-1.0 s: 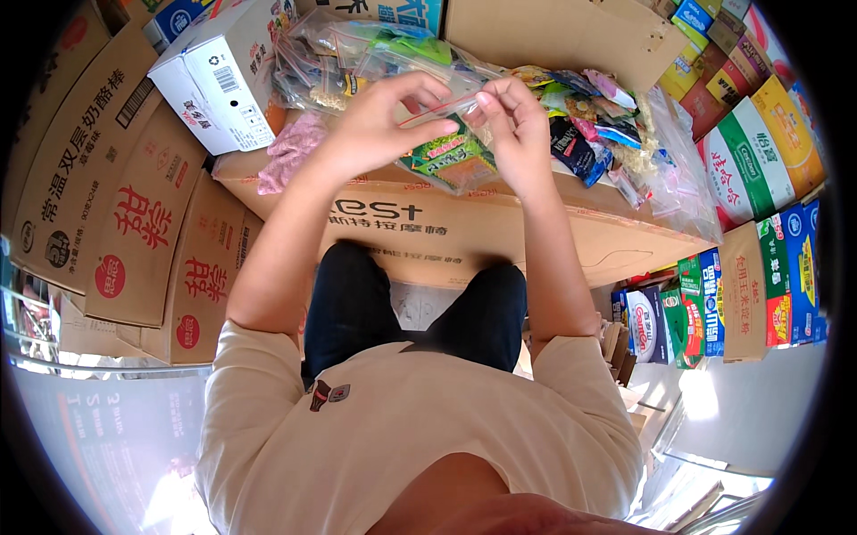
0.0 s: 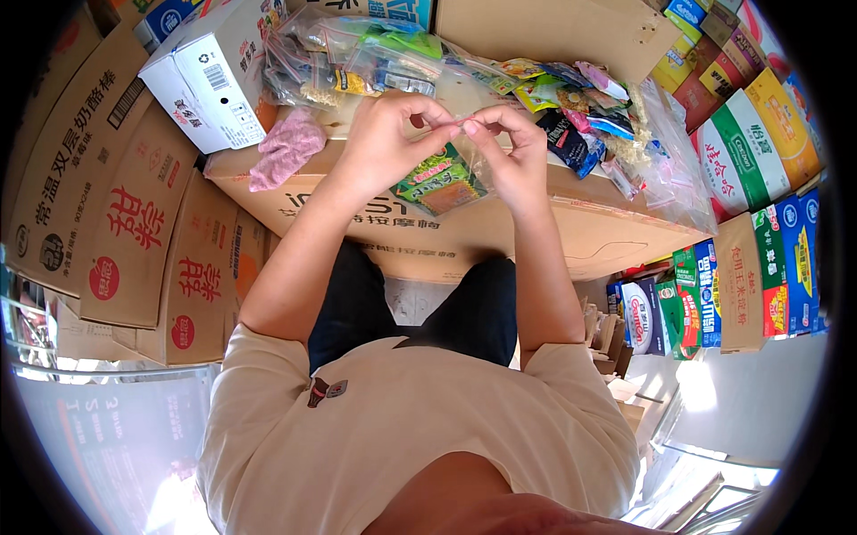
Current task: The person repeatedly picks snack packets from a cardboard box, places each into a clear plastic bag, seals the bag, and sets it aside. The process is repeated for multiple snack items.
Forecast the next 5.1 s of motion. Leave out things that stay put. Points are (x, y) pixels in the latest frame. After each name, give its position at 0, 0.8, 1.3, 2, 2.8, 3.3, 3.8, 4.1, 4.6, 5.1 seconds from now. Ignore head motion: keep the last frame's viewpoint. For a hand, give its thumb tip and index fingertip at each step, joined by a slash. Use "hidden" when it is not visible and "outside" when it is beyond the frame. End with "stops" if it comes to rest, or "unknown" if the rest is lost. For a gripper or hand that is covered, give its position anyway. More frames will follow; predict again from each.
left hand: (448, 132)/(442, 126) (435, 137)/(432, 130) (439, 146)/(431, 142) (444, 148)/(438, 143) (440, 153)/(428, 147) (436, 154)/(427, 149) (426, 141)/(419, 141) (425, 140)/(417, 140) (424, 140)/(415, 145) (433, 148)/(431, 148)
right hand: (467, 124)/(470, 126) (465, 132)/(467, 129) (467, 132)/(467, 132) (460, 137)/(459, 138) (471, 136)/(471, 137) (461, 148)/(464, 142) (464, 153)/(471, 138) (464, 155)/(475, 126) (468, 151)/(478, 125) (472, 149)/(474, 149)

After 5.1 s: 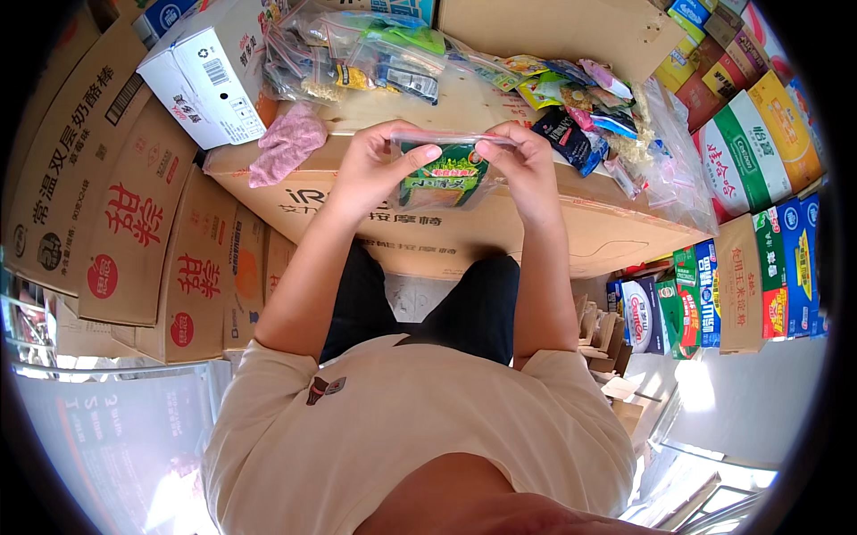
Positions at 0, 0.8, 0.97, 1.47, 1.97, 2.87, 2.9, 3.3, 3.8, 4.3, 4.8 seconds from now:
clear zip bag with green snack packet: (445, 173) (446, 174) (441, 163) (436, 176) (442, 180) (475, 50) (466, 56) (442, 93) (454, 100) (458, 99) (444, 118)
left hand: (437, 145)/(435, 144) (432, 133)/(433, 130) (434, 137)/(434, 133) (434, 142)/(428, 140) (428, 144)/(427, 140) (351, 115)/(364, 112) (349, 112)/(361, 108) (381, 94)/(357, 63) (453, 107)/(449, 84) (455, 136)/(450, 108) (458, 125)/(456, 92)
right hand: (476, 147)/(478, 146) (472, 148)/(482, 131) (473, 150)/(486, 121) (475, 148)/(481, 127) (481, 145)/(482, 141) (516, 25)/(514, 28) (507, 28)/(506, 30) (482, 42)/(481, 46) (485, 40)/(480, 42) (491, 33)/(489, 35) (475, 57)/(474, 62)

